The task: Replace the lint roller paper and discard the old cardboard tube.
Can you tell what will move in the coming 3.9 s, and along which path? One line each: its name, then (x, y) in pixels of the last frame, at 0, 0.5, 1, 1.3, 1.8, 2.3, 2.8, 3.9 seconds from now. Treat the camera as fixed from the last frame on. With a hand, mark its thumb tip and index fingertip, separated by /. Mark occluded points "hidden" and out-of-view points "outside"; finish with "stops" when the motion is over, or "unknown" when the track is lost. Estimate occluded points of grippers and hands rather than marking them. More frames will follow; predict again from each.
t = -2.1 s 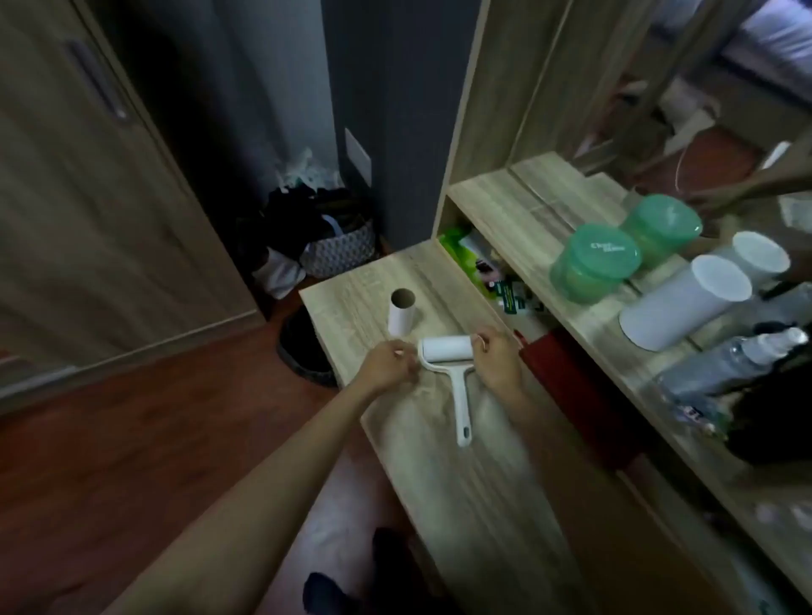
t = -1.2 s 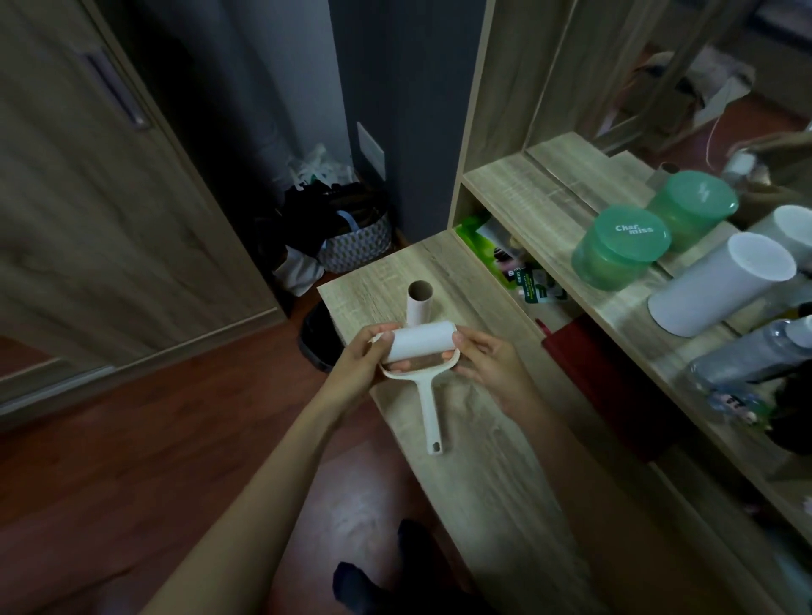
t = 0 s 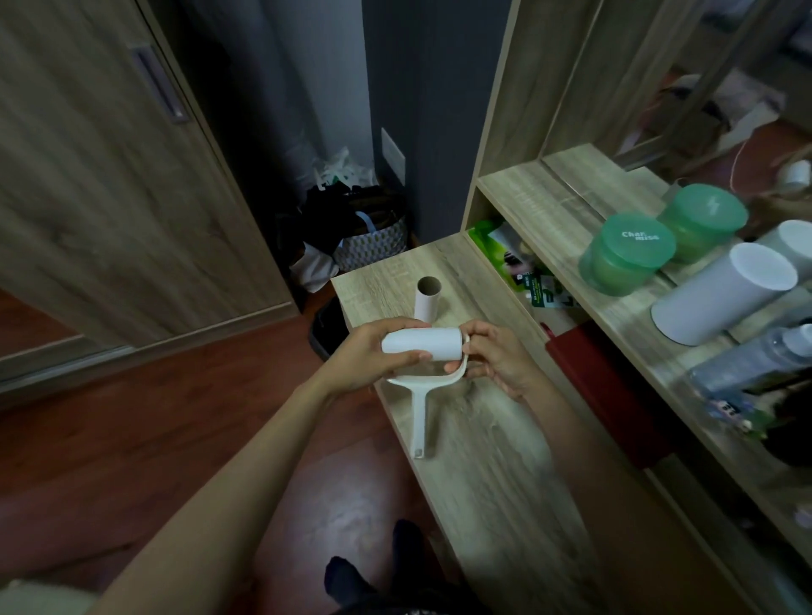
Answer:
white lint roller handle: (419, 394) (445, 395) (483, 391) (493, 386) (517, 386) (510, 377) stops
used white lint roll tube: (422, 345) (431, 351) (454, 361) (461, 359) (436, 348) (433, 340) (449, 335) (460, 340)
left hand: (428, 355)/(430, 329) (432, 354)/(433, 344) (445, 357)/(449, 358) (450, 352)/(453, 354) (425, 346)/(428, 344) (422, 337)/(417, 328) (423, 330)/(421, 316) (451, 342)/(444, 320)
right hand: (458, 349)/(452, 342) (458, 353)/(461, 343) (480, 351)/(481, 345) (487, 349)/(488, 340) (497, 352)/(496, 345) (480, 326)/(474, 328) (474, 335)/(472, 329) (484, 339)/(475, 329)

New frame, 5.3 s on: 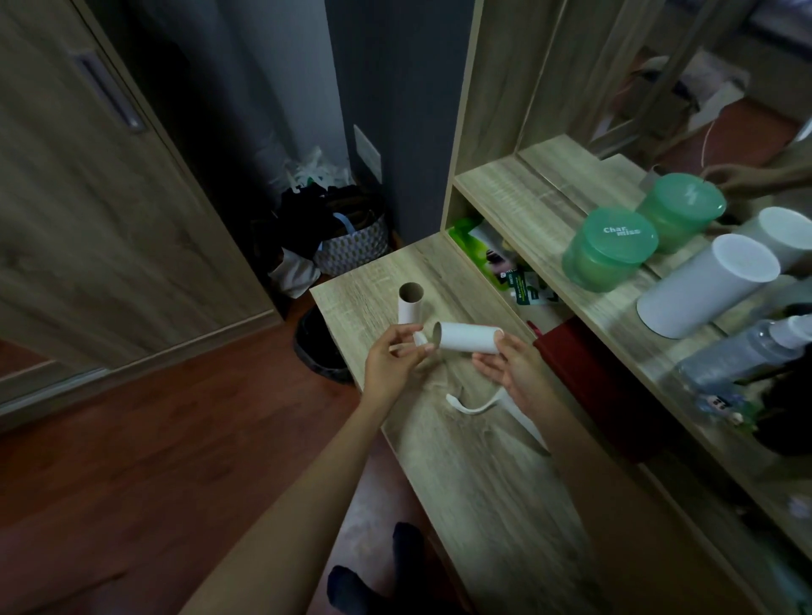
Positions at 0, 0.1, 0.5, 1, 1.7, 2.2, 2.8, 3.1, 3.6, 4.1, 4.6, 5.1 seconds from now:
used white lint roll tube: (468, 337) (475, 338) (479, 339) (434, 340) (413, 349) (418, 350) (403, 346) (369, 344) (358, 344) (278, 306) (277, 297) (316, 335)
round white end cap: (420, 339) (416, 347) (404, 363) stops
left hand: (430, 349)/(421, 334) (428, 354)/(419, 338) (419, 374)/(415, 348) (407, 332)/(416, 329) (389, 335)/(410, 335) (390, 335)/(411, 334) (368, 332)/(382, 327) (347, 341)/(345, 334) (342, 351)/(335, 338) (249, 310)/(243, 303) (250, 280)/(244, 279) (299, 314)/(293, 311)
right hand: (494, 334)/(486, 333) (500, 335)/(495, 331) (503, 336)/(498, 329) (460, 340)/(461, 320) (428, 369)/(449, 354) (433, 373)/(453, 353) (444, 361)/(459, 350) (447, 356)/(447, 352) (447, 349)/(448, 344) (347, 248)/(335, 241) (332, 249)/(345, 249) (336, 255)/(348, 259)

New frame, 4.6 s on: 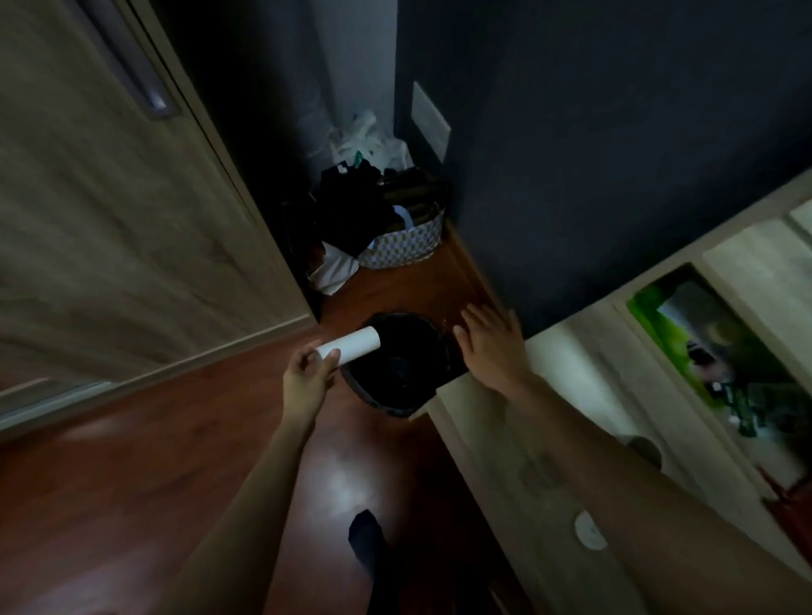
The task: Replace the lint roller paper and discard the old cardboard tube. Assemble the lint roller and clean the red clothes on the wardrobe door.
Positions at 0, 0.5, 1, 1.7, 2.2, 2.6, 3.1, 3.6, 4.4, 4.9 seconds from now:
used white lint roll tube: (349, 346) (378, 371) (406, 378) (406, 378) hidden hidden hidden hidden hidden hidden
new white lint paper roll: (638, 457) (638, 457) (638, 457) (638, 457) (620, 470) (682, 518) (688, 547) (658, 556) (596, 529) (601, 524)
round white end cap: (590, 530) (590, 530) (590, 530) (590, 530) (590, 530) (592, 527) (589, 517) (602, 550) hidden hidden
round white end cap: (632, 522) (632, 522) (632, 522) (632, 522) (632, 522) (632, 522) (632, 522) (633, 523) (633, 523) (655, 514)
left hand: (336, 353)/(323, 346) (374, 365)/(362, 357) (365, 366)/(367, 355) (399, 418)/(417, 404) (540, 497)/(542, 481) (603, 561)/(597, 502) (612, 535)/(591, 496) (615, 566)/(606, 523) (575, 555)/(563, 521) (578, 547)/(567, 513)
right hand: (460, 321)/(464, 310) (462, 327)/(466, 321) (460, 328)/(465, 314) (534, 334)/(513, 322) (628, 487)/(624, 442) (701, 541)/(713, 504) (724, 573)/(744, 547) (716, 599)/(709, 552) (647, 548)/(628, 509) (670, 543)/(663, 510)

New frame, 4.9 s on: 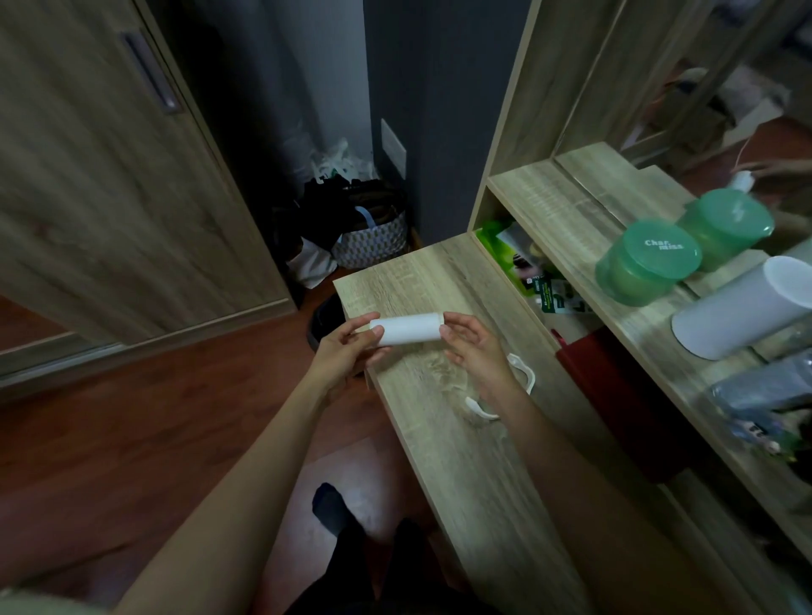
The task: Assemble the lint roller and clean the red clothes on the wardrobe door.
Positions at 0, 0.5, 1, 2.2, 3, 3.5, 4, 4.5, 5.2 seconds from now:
white lint roller handle: (494, 416) (494, 416) (517, 408) (479, 358) (476, 368) (470, 363) (468, 353) (468, 344) (468, 340)
new white lint paper roll: (406, 330) (426, 342) (444, 354) (437, 338) (437, 349) (437, 346) (435, 337) (429, 330) (431, 324)
left hand: (382, 332)/(383, 320) (425, 361)/(419, 335) (451, 371)/(449, 312) (446, 348)/(428, 306) (447, 363)/(429, 312) (443, 357)/(435, 305) (434, 355)/(433, 304) (436, 351)/(429, 299) (433, 346)/(425, 294)
right hand: (440, 331)/(442, 317) (451, 325)/(447, 312) (521, 373)/(534, 379) (481, 319)/(475, 330) (485, 328)/(479, 347) (476, 324)/(470, 341) (473, 316)/(466, 339) (471, 309)/(461, 308) (472, 309)/(461, 317)

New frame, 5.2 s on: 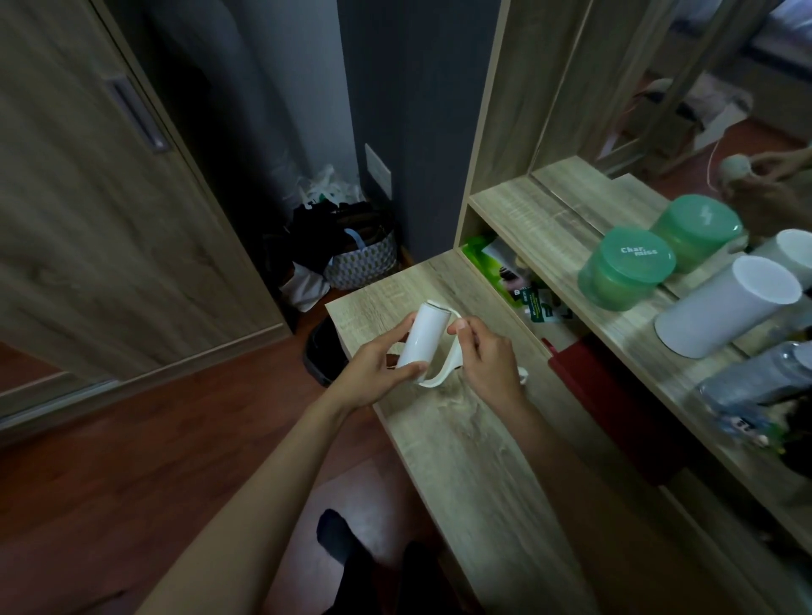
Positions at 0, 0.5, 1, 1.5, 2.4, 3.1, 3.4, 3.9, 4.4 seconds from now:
white lint roller handle: (458, 355) (440, 322) (426, 336) (374, 313) (161, 118) (100, 105) (19, 116) outside outside
new white lint paper roll: (422, 341) (420, 277) (422, 297) (367, 270) (154, 81) (87, 71) (3, 81) outside outside
wooden sliding wardrobe door: (114, 209) (114, 209) (114, 209) (114, 209) outside outside outside outside outside
left hand: (425, 363)/(415, 312) (404, 287)/(401, 272) (404, 301)/(401, 282) (309, 264)/(318, 262) (127, 109)/(85, 52) (93, 122)/(41, 58) outside outside outside
right hand: (461, 324)/(451, 332) (456, 316)/(424, 348) (440, 327)/(414, 361) (384, 303)/(368, 341) (173, 114)/(153, 140) (99, 92)/(101, 130) (16, 104)/(20, 143) outside outside

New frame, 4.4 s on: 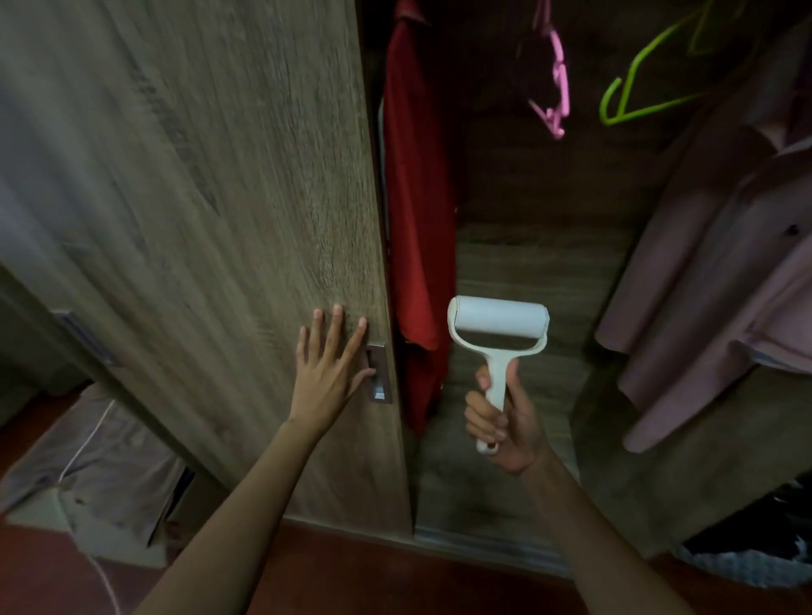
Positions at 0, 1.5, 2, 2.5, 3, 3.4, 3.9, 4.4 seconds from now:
white lint roller handle: (497, 366) (486, 308) (392, 272) (364, 272) (347, 219) (348, 222) (353, 219) (378, 320)
new white lint paper roll: (499, 317) (467, 264) (359, 216) (334, 211) (312, 143) (315, 150) (329, 145) (352, 268)
wooden sliding wardrobe door: (228, 254) (150, 114) stops
red shirt: (419, 228) (439, 204) (432, 228) (422, 229) (416, 228) (421, 222) (418, 224) (416, 230)
left hand: (373, 366)/(356, 316) (360, 336)/(365, 314) (171, 327)/(200, 257) (223, 294)/(174, 236) (194, 313)/(193, 256) (196, 317)/(190, 257) (215, 329)/(209, 261) (206, 327)/(204, 257)
right hand: (489, 361)/(463, 384) (485, 302)/(466, 333) (391, 261)/(384, 309) (353, 263)/(362, 315) (338, 211)/(344, 269) (344, 216)/(347, 272) (346, 222)/(345, 273) (381, 311)/(374, 352)

